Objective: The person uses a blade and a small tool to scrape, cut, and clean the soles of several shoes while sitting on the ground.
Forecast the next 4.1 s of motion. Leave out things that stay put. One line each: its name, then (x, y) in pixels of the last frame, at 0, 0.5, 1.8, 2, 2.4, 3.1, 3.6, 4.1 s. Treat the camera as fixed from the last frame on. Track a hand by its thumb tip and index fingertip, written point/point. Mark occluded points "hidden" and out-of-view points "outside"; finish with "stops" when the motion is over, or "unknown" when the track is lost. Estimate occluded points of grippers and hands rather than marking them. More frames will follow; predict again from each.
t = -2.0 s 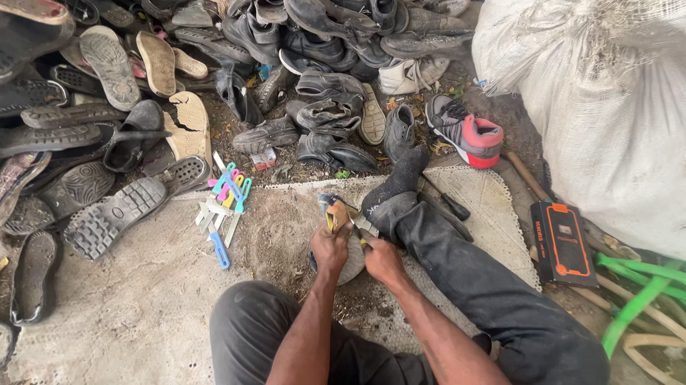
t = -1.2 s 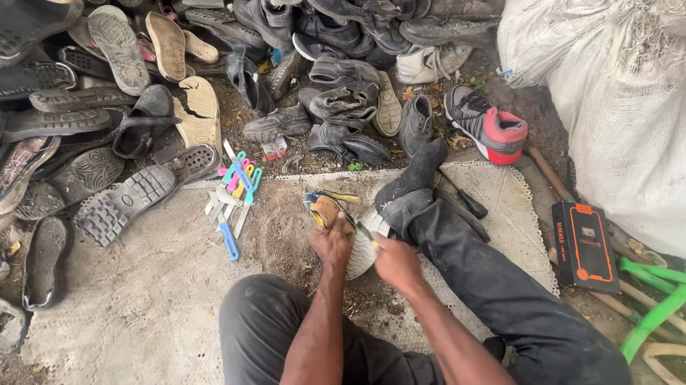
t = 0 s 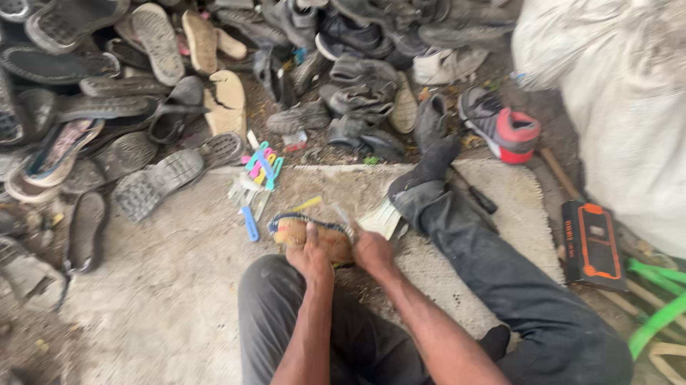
yellow-handled knife: (346, 219) (380, 246) (353, 240) (365, 238) (344, 249) (417, 281) (414, 273) (432, 256)
blue and tan shoe upper: (311, 237) (316, 213) (301, 257) (294, 256) (308, 268) (156, 254) hidden hidden
left hand: (311, 225)/(308, 221) (353, 231)/(353, 203) (350, 250)/(344, 251) (351, 255)/(340, 252) (346, 301)/(345, 292) (199, 253)/(194, 253) (223, 345)/(210, 339) (372, 237)/(367, 240)
right hand: (360, 237)/(352, 220) (387, 261)/(387, 244) (373, 251)/(356, 235) (379, 251)/(370, 235) (363, 260)/(354, 251) (430, 298)/(426, 276) (425, 289)/(420, 267) (440, 273)/(438, 254)

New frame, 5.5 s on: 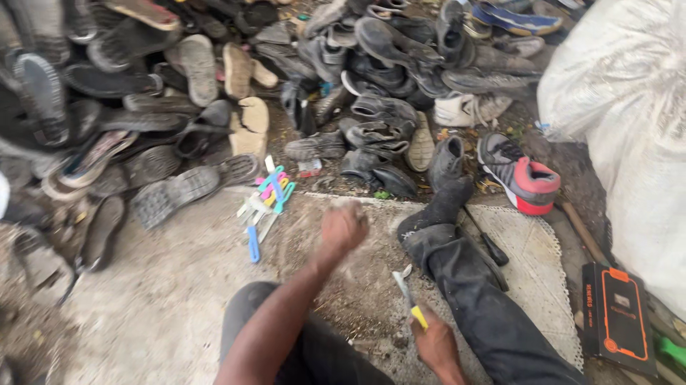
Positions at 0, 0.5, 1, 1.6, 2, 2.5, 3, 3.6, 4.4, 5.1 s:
yellow-handled knife: (412, 303) (406, 303) (413, 302) (419, 300) (416, 300) (400, 279) (390, 264) (394, 286) (381, 289) (374, 296)
small dusty black shoe: (361, 166) (370, 163) (358, 272) (370, 264) (379, 250) (380, 246) (382, 245) (381, 246) (383, 250) (383, 251)
left hand: (362, 216)/(356, 210) (383, 172)/(359, 160) (389, 306)/(361, 286) (374, 267)/(353, 256) (364, 266)/(361, 256) (375, 267)/(370, 253) (368, 265)/(373, 264) (382, 268)/(378, 265) (381, 261)/(379, 262) (380, 262)/(380, 259)
right hand: (411, 318)/(418, 299) (410, 319)/(416, 305) (415, 320)/(420, 303) (422, 315)/(427, 298) (419, 317)/(424, 300) (408, 301)/(411, 281) (397, 281)/(394, 261) (397, 298)/(399, 280) (385, 300)/(378, 296) (376, 304)/(372, 306)

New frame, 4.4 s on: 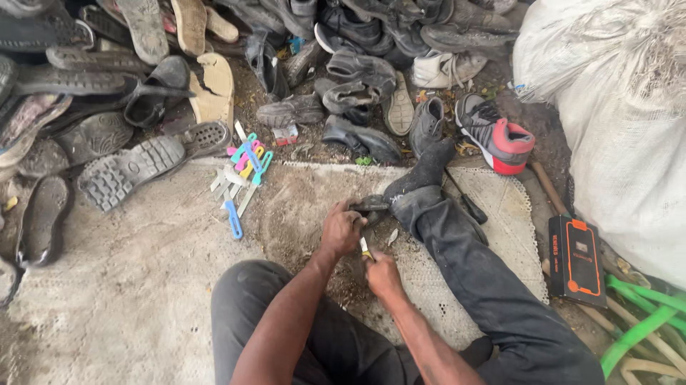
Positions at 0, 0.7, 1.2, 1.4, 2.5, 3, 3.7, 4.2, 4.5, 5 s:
yellow-handled knife: (364, 248) (357, 255) (368, 266) (377, 259) (366, 268) (365, 284) (388, 261) (390, 255) (384, 273) (386, 270)
small dusty black shoe: (366, 210) (365, 211) (351, 209) (347, 218) (359, 222) (355, 221) (368, 236) stops
left hand: (364, 221)/(362, 222) (362, 222)/(361, 219) (353, 222)/(352, 210) (364, 216)/(351, 201) (368, 221)/(371, 220) (371, 220)/(369, 221) (383, 228)/(356, 227) (386, 242)/(382, 229) (383, 239)/(378, 227) (377, 233)/(372, 228)
right hand: (368, 259)/(362, 255) (360, 263)/(356, 264) (374, 280)/(369, 267) (391, 277)/(384, 258) (366, 285)/(364, 273) (368, 295)/(365, 289) (391, 272)/(389, 262) (389, 264)/(390, 254) (384, 286)/(387, 275) (385, 279)/(387, 271)

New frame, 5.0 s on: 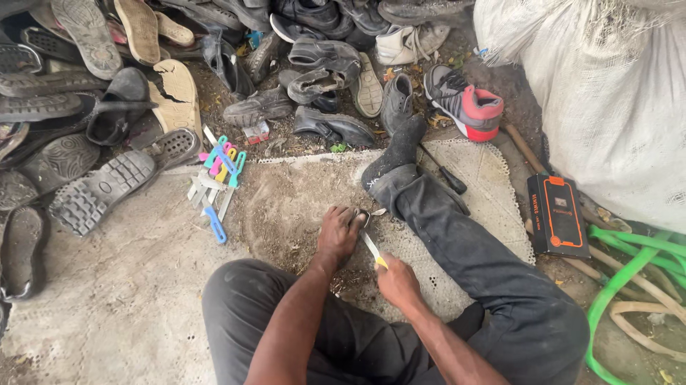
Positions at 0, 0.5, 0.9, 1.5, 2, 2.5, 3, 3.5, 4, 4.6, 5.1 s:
yellow-handled knife: (375, 252) (372, 251) (369, 254) (369, 256) (366, 273) (361, 280) (374, 257) (375, 262) (373, 268) (365, 252) (369, 240)
small dusty black shoe: (354, 227) (356, 227) (355, 226) (344, 229) (345, 229) (345, 216) (350, 239) (331, 234) (327, 235) (329, 235) (347, 231)
left hand: (361, 218)/(356, 213) (360, 215)/(355, 212) (359, 214)/(352, 217) (357, 218)/(354, 194) (356, 214)/(351, 196) (350, 207)/(343, 195) (335, 210)/(309, 192) (366, 234)/(362, 224) (365, 225)/(359, 220) (345, 206)/(337, 211) (353, 208)/(347, 205)
right hand: (375, 261)/(376, 253) (373, 262)/(374, 254) (371, 265)/(373, 253) (374, 266)/(373, 261) (368, 284)/(365, 275) (363, 293)/(361, 287) (376, 266)/(375, 253) (380, 279)/(381, 264) (371, 276)/(371, 266) (375, 263)/(367, 251) (369, 248)/(371, 235)

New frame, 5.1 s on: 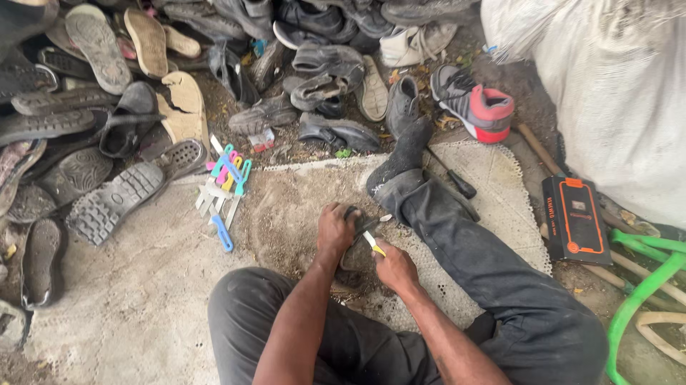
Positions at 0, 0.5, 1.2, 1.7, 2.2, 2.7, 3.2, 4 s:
yellow-handled knife: (374, 244) (367, 259) (387, 275) (395, 260) (388, 240) (385, 228) (389, 231) (383, 222)
small dark shoe sole: hidden hidden hidden (345, 242) (345, 242) (352, 221) (353, 222) (359, 218)
left hand: (358, 212)/(352, 209) (351, 209)/(350, 210) (336, 201)/(336, 201) (58, 346)/(63, 328) (323, 260)/(310, 243) (352, 227)/(348, 225) (353, 232)/(344, 218) (364, 232)/(350, 215)
right hand: (374, 252)/(376, 238) (371, 278)/(369, 271) (393, 285)/(395, 272) (404, 276)/(402, 259) (396, 254)/(388, 229) (400, 242)/(396, 222) (398, 248)/(392, 222) (395, 235)/(391, 216)

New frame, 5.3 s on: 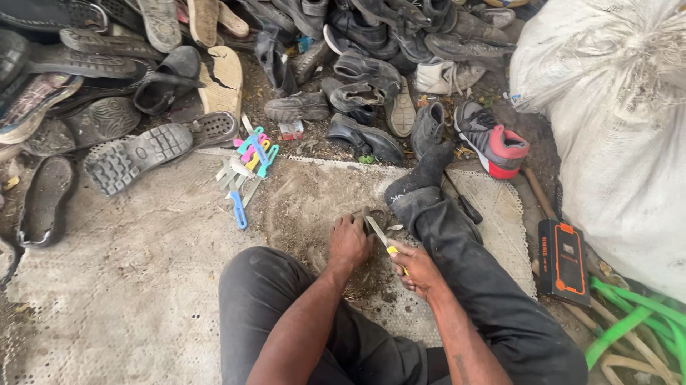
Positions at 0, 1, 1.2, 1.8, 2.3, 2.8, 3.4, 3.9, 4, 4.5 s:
yellow-handled knife: (386, 242) (384, 253) (383, 250) (404, 245) (363, 246) (364, 244) (371, 245) (389, 253) (391, 258) (380, 228)
small dark shoe sole: (367, 227) (365, 233) (365, 233) (377, 229) (214, 81) (139, 40) outside stops
black leather shoe: (364, 138) (364, 138) (364, 138) (364, 138) (364, 138) (365, 133) (332, 200) (348, 200) (348, 198) (353, 195)
left hand: (374, 238)/(363, 210) (251, 209)/(261, 208) (123, 300)/(122, 301) (376, 245)/(365, 219) (262, 102)/(247, 101) (358, 121)/(348, 131) (334, 214)/(318, 205) (349, 222)/(342, 211) (355, 219)/(341, 213) (349, 218)/(353, 214)
right hand: (394, 258)/(389, 242) (394, 275)/(393, 254) (389, 268)/(391, 247) (405, 263)/(408, 243) (370, 264)/(374, 245) (371, 262)/(373, 246) (379, 264)/(381, 248) (393, 269)/(396, 253) (392, 266)/(394, 247) (380, 235)/(379, 219)

